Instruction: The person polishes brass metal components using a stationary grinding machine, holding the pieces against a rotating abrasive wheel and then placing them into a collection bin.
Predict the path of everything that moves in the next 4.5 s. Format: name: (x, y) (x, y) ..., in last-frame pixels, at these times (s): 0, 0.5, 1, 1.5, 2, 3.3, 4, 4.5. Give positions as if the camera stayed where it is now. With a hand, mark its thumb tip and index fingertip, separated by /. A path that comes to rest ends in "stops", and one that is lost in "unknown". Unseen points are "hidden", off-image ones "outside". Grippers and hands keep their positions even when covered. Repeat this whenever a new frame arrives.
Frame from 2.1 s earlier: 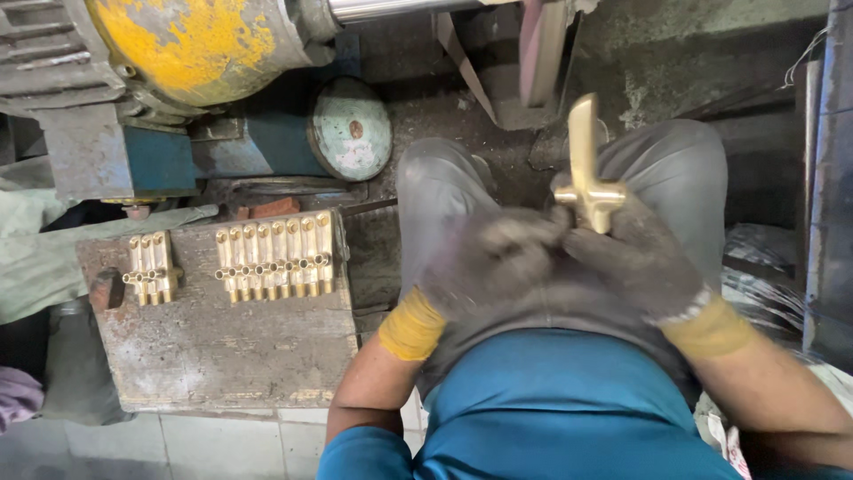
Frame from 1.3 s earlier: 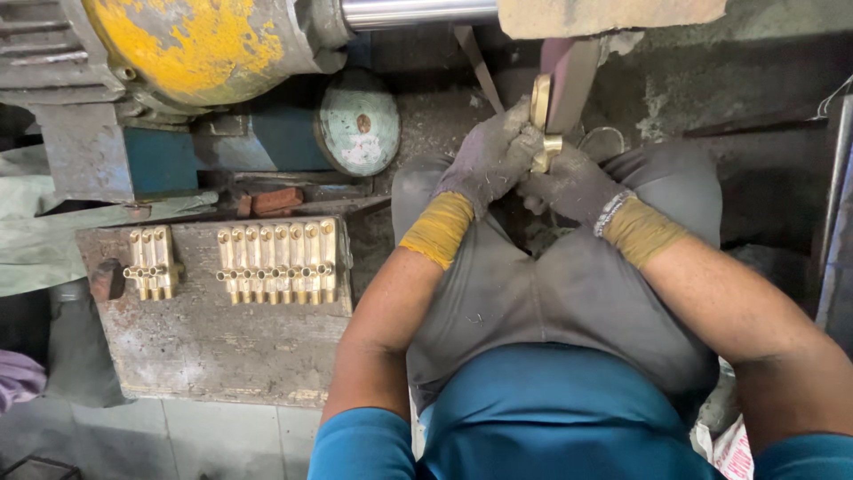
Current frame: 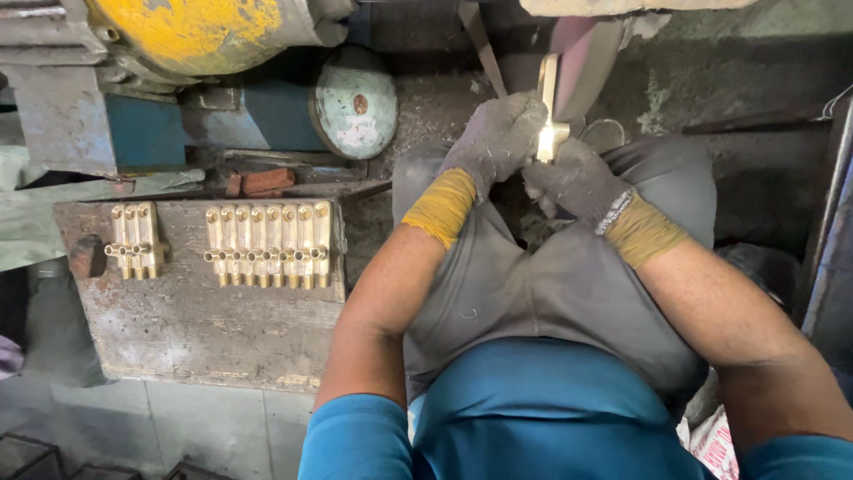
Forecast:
cross-shaped brass tap body: (548, 125) (539, 125) (537, 174) (581, 140) (566, 140) (568, 134) (567, 135) (606, 247)
left hand: (542, 107)/(555, 108) (529, 92)/(532, 128) (503, 165)/(500, 151) (570, 196)/(551, 178) (574, 177)/(558, 177) (571, 176)/(555, 165) (578, 149)/(586, 153) (519, 242)/(553, 228)
right hand: (529, 170)/(528, 176) (536, 155)/(542, 165) (569, 211)/(550, 202) (609, 122)/(618, 76) (585, 108)/(577, 91) (589, 101)/(582, 79) (573, 155)/(574, 130) (674, 179)/(688, 151)

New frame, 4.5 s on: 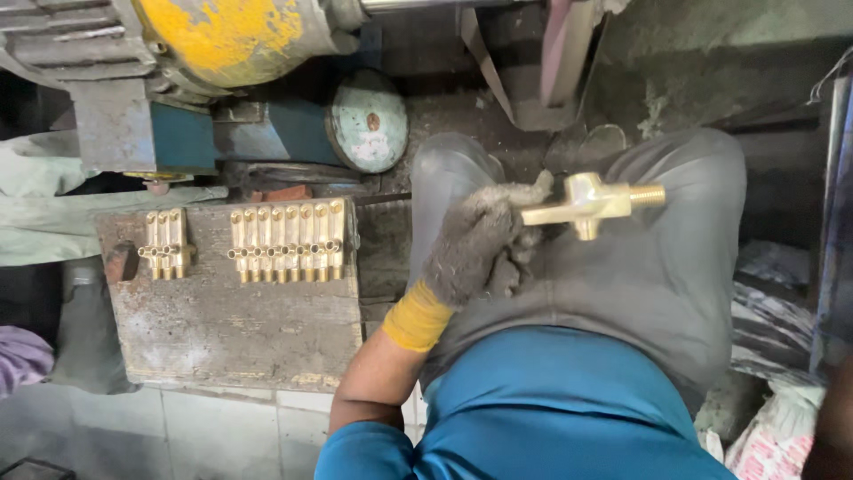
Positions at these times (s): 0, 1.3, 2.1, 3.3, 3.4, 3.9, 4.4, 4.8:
cross-shaped brass tap body: (589, 204) (489, 195) (490, 197) (545, 172) (546, 163) (526, 141) (530, 137) (536, 154)
left hand: (509, 203)/(540, 193) (445, 193)/(453, 190) (453, 184)/(460, 191) (502, 166)/(514, 173) (508, 157)/(518, 162) (500, 141)/(509, 147) (498, 144)/(505, 147) (492, 161)/(505, 160)
right hand: (653, 151)/(663, 124) outside outside outside (809, 162)/(851, 135) (548, 133)/(589, 94) (590, 107)/(629, 78) outside

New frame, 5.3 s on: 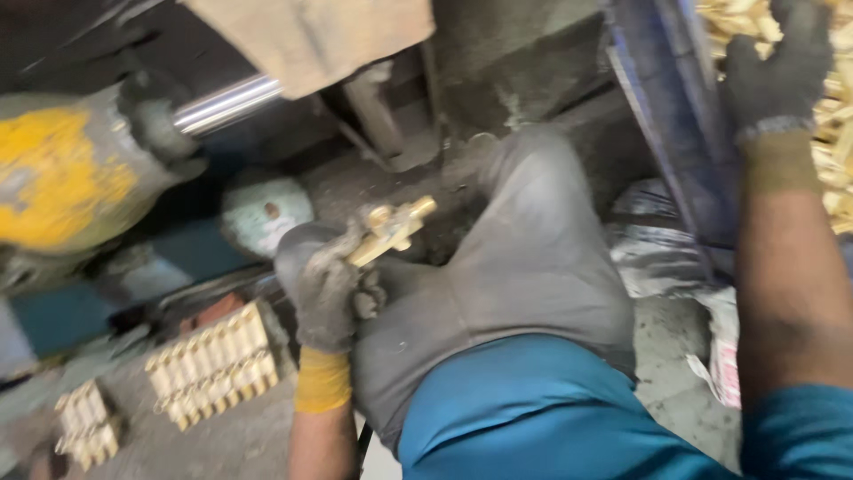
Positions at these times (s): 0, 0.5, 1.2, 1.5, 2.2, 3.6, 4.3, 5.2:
cross-shaped brass tap body: (391, 231) (393, 210) (394, 184) (394, 177) (389, 181) (394, 179) (411, 206) (441, 278)
left hand: (344, 259)/(358, 240) (365, 230)/(366, 201) (367, 189)/(374, 186) (367, 183)/(378, 191) (363, 190)/(369, 181) (370, 181)/(373, 180) (409, 274)/(405, 236) (384, 255)/(396, 235)
right hand: (732, 58)/(750, 23) (431, 182)/(416, 185) (428, 154)/(424, 169) (427, 148)/(424, 161) (427, 153)/(423, 164) (426, 153)/(423, 169) (432, 234)/(422, 227) (456, 261)/(424, 257)

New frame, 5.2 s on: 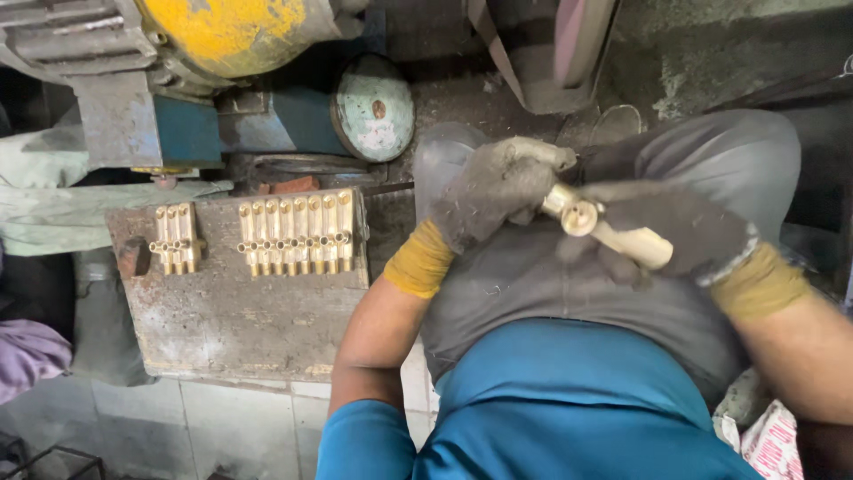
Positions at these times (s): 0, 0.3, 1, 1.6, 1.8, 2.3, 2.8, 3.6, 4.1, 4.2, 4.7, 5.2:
cross-shaped brass tap body: (588, 221) (591, 130) (579, 104) (583, 102) (579, 104) (583, 107) (580, 106) (567, 195) (579, 202) (580, 203) (579, 183) (592, 133)
left hand: (542, 174)/(555, 160) (549, 110)/(550, 125) (534, 86)/(537, 101) (539, 91)/(545, 104) (538, 92)/(542, 106) (544, 90)/(551, 103) (547, 91)/(561, 107) (555, 124)/(566, 105) (559, 135)/(570, 115) (559, 138)/(569, 115) (526, 144)/(543, 120) (541, 105)/(567, 103)
right hand: (619, 208)/(570, 195) (612, 158)/(609, 133) (603, 115)/(595, 108) (609, 111)/(602, 96) (609, 114)/(600, 98) (604, 108)/(605, 105) (588, 111)/(593, 102) (554, 302)/(578, 224) (573, 300)/(605, 223) (610, 246)/(618, 191) (623, 227)/(647, 187) (623, 170)/(619, 143)

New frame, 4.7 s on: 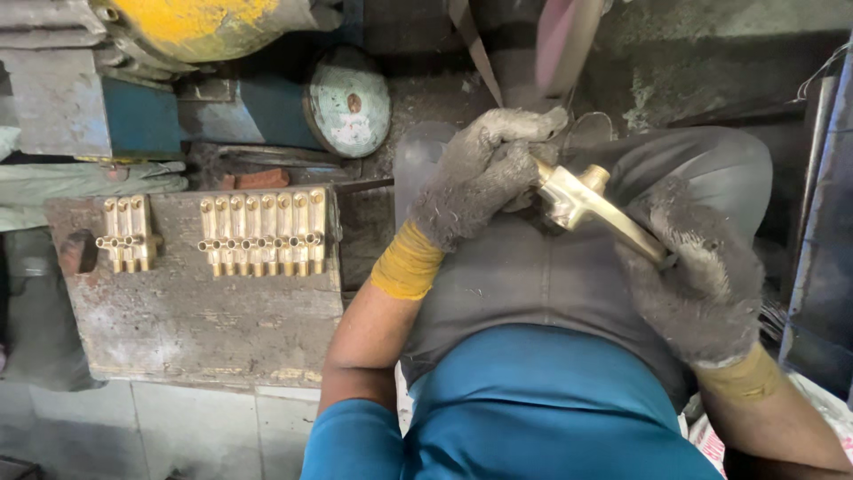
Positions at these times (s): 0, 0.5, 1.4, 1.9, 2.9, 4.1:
cross-shaped brass tap body: (580, 200) (585, 146) (559, 111) (578, 114) (558, 118) (528, 120)
left hand: (527, 156)/(545, 133) (534, 113)/(559, 113) (518, 88)/(544, 98) (535, 92)/(556, 99) (557, 121)/(550, 106) (526, 139)/(524, 127)
right hand: (619, 246)/(652, 211) (616, 186)/(614, 160) (572, 116)/(570, 109) (591, 124)/(593, 115) (600, 123)/(568, 131) (544, 123)/(519, 116)

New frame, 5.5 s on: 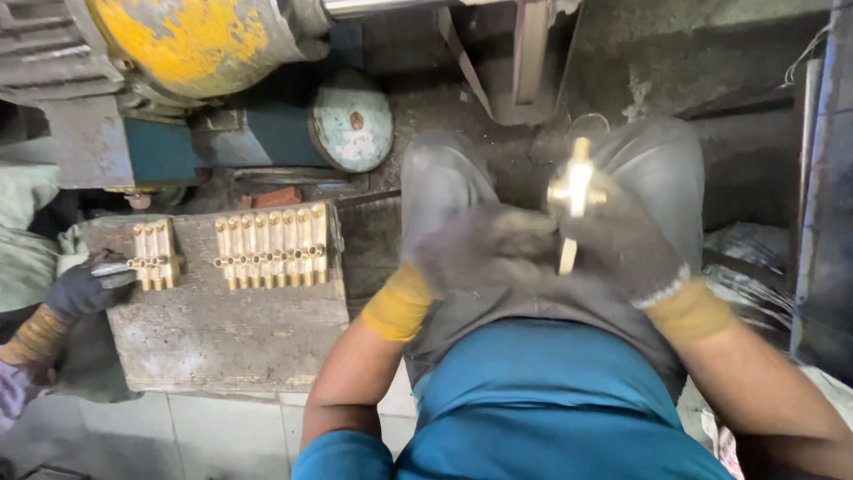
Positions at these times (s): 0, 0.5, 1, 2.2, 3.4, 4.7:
cross-shaped brass tap body: (577, 197) (528, 202) (535, 118) (535, 118) (534, 115) (536, 105)
left hand: (531, 256)/(542, 208) (486, 153)/(512, 156) (513, 96)/(532, 108) (541, 143)/(523, 108) (509, 91)/(535, 103) (519, 91)/(539, 98)
right hand: (566, 216)/(567, 173) (554, 271)/(551, 179) (534, 126)/(534, 139) (523, 125)/(526, 138) (531, 133)/(527, 120) (522, 108)/(528, 123)

